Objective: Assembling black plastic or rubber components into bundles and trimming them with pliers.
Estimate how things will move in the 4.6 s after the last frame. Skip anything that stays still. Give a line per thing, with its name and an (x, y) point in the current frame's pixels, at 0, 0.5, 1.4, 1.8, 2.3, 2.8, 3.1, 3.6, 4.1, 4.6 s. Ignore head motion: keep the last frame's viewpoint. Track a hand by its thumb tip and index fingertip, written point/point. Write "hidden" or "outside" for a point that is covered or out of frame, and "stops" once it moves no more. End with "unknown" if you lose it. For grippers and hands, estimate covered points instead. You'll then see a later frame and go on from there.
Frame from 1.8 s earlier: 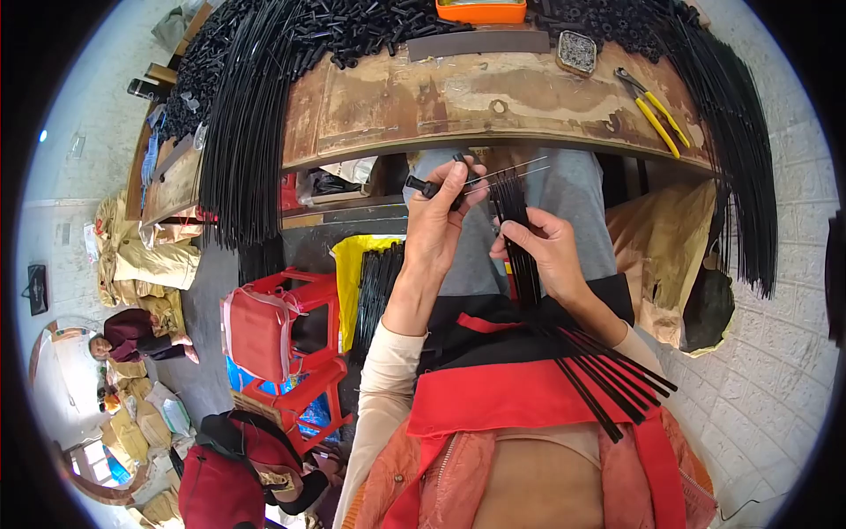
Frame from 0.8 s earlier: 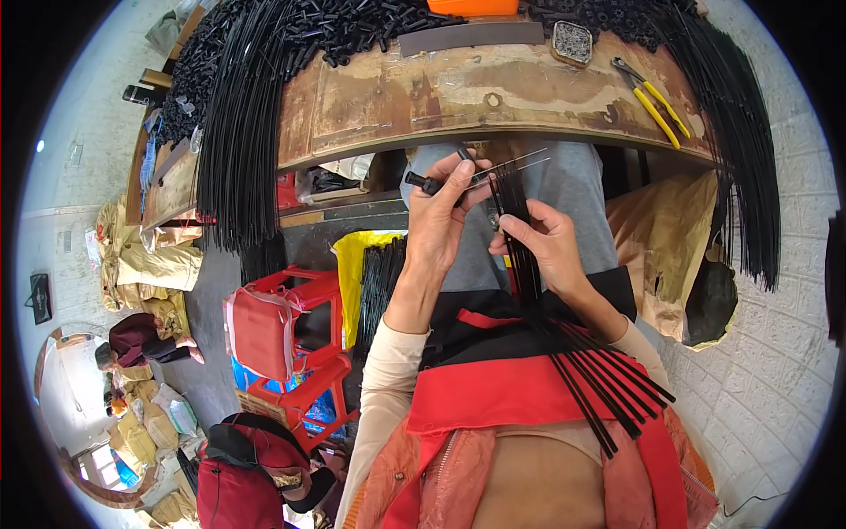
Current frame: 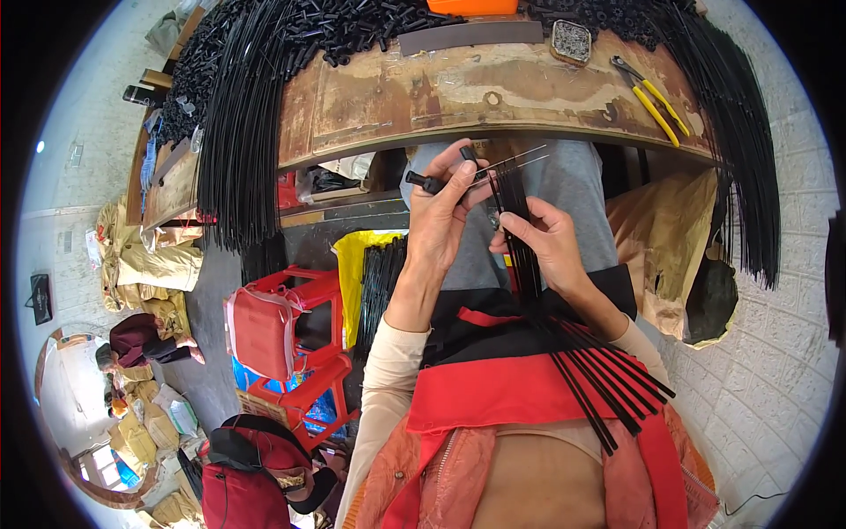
black plastic sleeve: (424, 181) (427, 180) (432, 198) (439, 196) (443, 194) (453, 196) (451, 201) (449, 199) (447, 211) (433, 168)
left hand: (465, 166)/(465, 144) (470, 168)/(474, 158) (481, 189)/(478, 166) (483, 186)/(480, 163) (481, 184)/(484, 165) (481, 188)/(502, 177) (482, 189)/(505, 180) (474, 188)/(496, 179) (474, 202)/(499, 191) (446, 136)/(470, 111)

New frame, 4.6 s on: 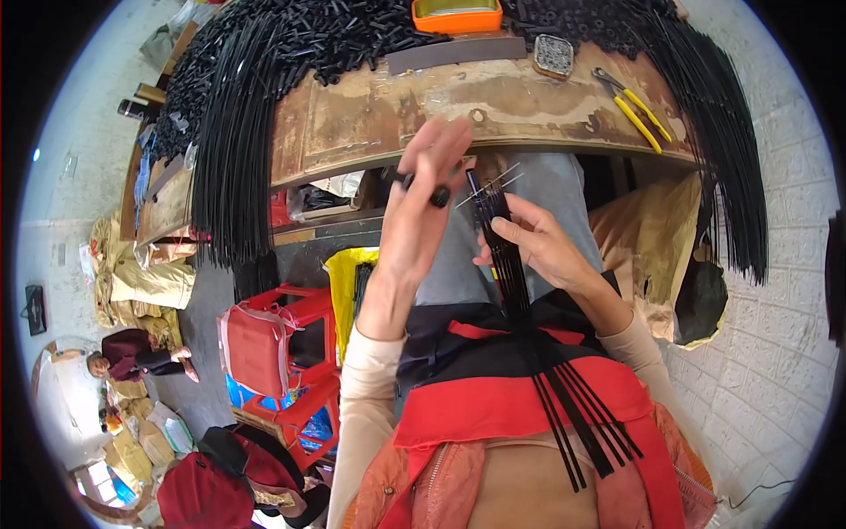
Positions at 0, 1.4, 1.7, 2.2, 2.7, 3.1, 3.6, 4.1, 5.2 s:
bundle of wired black ribs: (512, 280) (511, 272) (509, 273) (511, 274) (511, 275) (513, 276) (511, 274) (475, 233) (472, 220)
black plastic sleeve: (420, 186) (461, 146) (463, 144) (463, 147) (462, 150) (467, 155) (469, 150) (429, 149) (421, 148)
left hand: (432, 155)/(455, 129) (473, 166)/(465, 153) (471, 165)/(460, 146) (468, 167)/(471, 145) (464, 173)/(455, 150) (479, 197)/(441, 141) (473, 197)/(472, 160) (448, 201)/(446, 168) (444, 196)/(444, 161)
right hand: (497, 223)/(482, 218) (499, 218)/(483, 209) (497, 218)/(480, 207) (502, 215)/(484, 210) (498, 215)/(481, 208) (501, 214)/(484, 206) (497, 214)/(479, 206) (477, 214)/(469, 192) (472, 206)/(468, 205)

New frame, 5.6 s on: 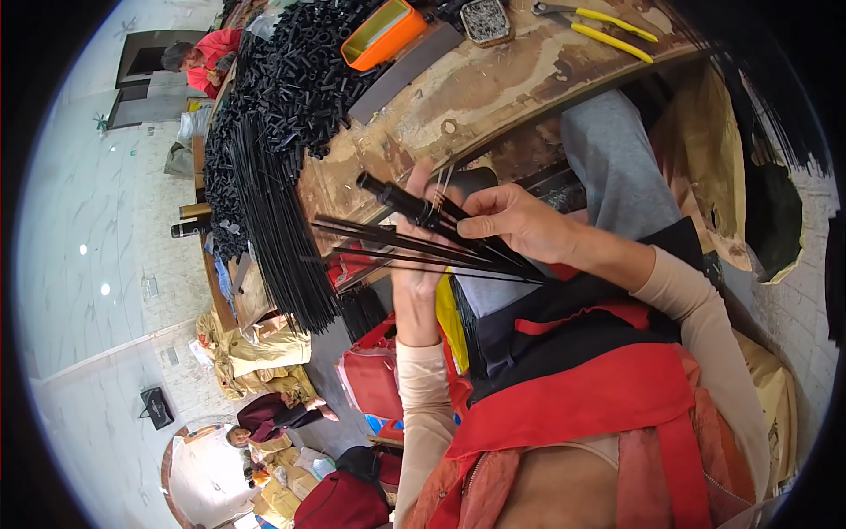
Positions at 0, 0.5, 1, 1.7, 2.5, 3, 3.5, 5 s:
bundle of wired black ribs: (473, 245) (463, 227) (466, 232) (470, 242) (466, 237) (468, 227) (472, 231) (476, 230)
black plastic sleeve: (387, 193) (407, 155) (400, 161) (423, 172) (414, 170) (408, 154) stops
left hand: (427, 212)/(428, 176) (456, 191)/(430, 181) (443, 191)/(430, 194) (474, 211)/(417, 172) (460, 203)/(444, 195) (450, 191)/(435, 185) (447, 190)/(445, 181) (456, 193)/(449, 177)
right hand: (465, 224)/(459, 222) (466, 205)/(460, 198) (464, 204)/(455, 200) (427, 198)/(379, 173) (488, 154)/(467, 104) (475, 212)/(476, 196) (476, 206)/(469, 194) (475, 200)/(468, 189)

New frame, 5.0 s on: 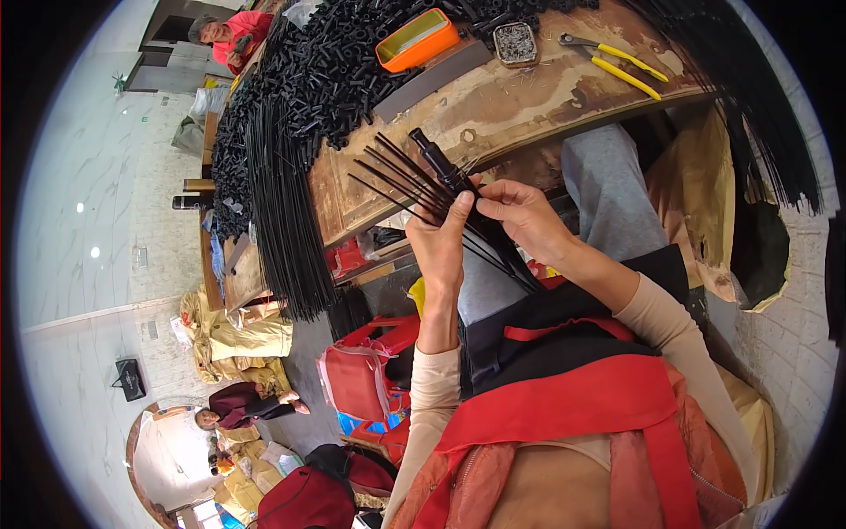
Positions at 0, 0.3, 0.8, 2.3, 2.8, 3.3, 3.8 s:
bundle of wired black ribs: (482, 231) (485, 236) (491, 239) (495, 252) (480, 237) (518, 241) (486, 220)
black plastic sleeve: (432, 153) (426, 161) (433, 165) (441, 189) (429, 186) (513, 181) (469, 171)
yellow-handled pliers: (616, 63) (616, 63) (616, 63) (616, 63) (616, 63) (643, 67) (567, 187)
left hand: (469, 194)/(464, 179) (478, 192)/(464, 182) (482, 191)/(474, 184) (492, 216)/(499, 206) (472, 208)/(493, 210) (538, 225)/(540, 212) (516, 198)/(518, 195)
right hand: (485, 204)/(479, 194) (484, 212)/(482, 201) (488, 214)/(492, 209) (498, 225)/(471, 229) (562, 150)/(558, 133) (641, 54)/(635, 54) (590, 204)/(551, 167)

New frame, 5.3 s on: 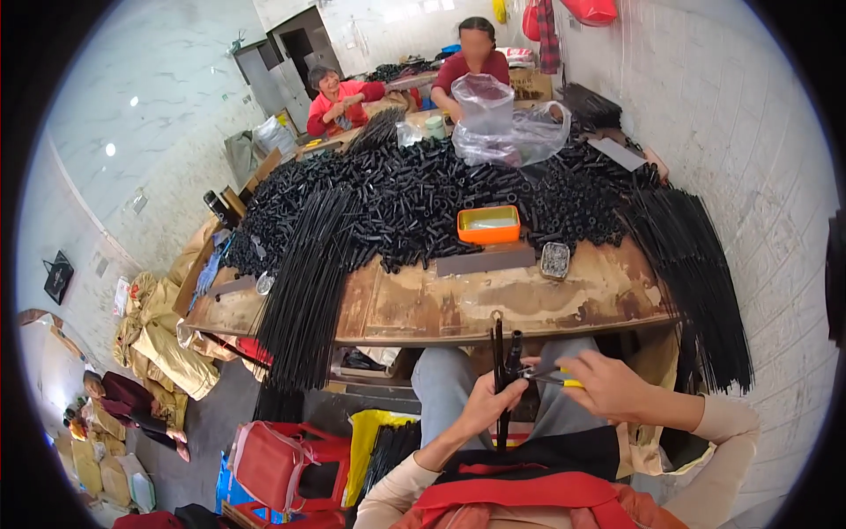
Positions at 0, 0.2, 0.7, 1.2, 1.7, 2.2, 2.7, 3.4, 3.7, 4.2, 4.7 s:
bundle of wired black ribs: (504, 394) (506, 398) (499, 405) (492, 397) (501, 399) (484, 394) stops
black plastic sleeve: (514, 350) (519, 358) (513, 370) (502, 358) (512, 355) (484, 351) (493, 355) (499, 355) (493, 349) stops
yellow-handled pliers: (558, 378) (566, 413) (560, 421) (555, 403) (562, 393) (552, 388) (551, 372) (558, 380) (557, 366) (553, 368) (548, 370)
left hand: (526, 388)/(536, 365) (525, 390)/(540, 371) (523, 400)/(536, 378) (509, 393)/(512, 394) (523, 391)/(520, 389) (503, 380)/(501, 387) (511, 384)/(507, 393) stops
right hand: (563, 403)/(565, 370) (557, 430)/(555, 425) (559, 422)/(565, 398) (558, 387)/(568, 425) (565, 398)/(579, 400) (561, 394)/(546, 372) (563, 378)/(546, 347) (565, 402)/(563, 368) (569, 376)/(556, 341) (563, 370)/(549, 337) (574, 377)/(551, 355)

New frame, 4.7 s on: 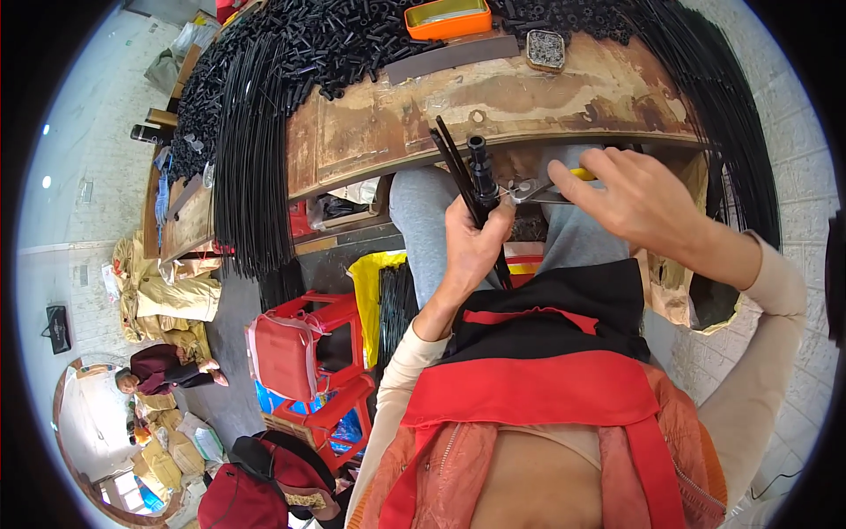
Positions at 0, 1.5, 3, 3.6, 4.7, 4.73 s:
bundle of wired black ribs: (482, 218) (485, 215) (475, 227) (485, 236) (477, 165) (477, 165)
black plastic sleeve: (480, 161) (489, 168) (472, 176) (482, 186) (467, 128) (467, 128)
yellow-handled pliers: (562, 186) (576, 219) (557, 222) (561, 236) (543, 59) (542, 59)
left hand: (511, 203)/(506, 212) (514, 203)/(503, 223) (511, 216)/(522, 188) (516, 230)/(515, 212) (486, 147)/(496, 137) (487, 147)/(497, 137)
right hand: (598, 198)/(563, 165) (582, 261)/(564, 220) (590, 257)/(576, 225) (558, 249)/(557, 250) (563, 61)/(556, 52) (563, 59)/(555, 51)

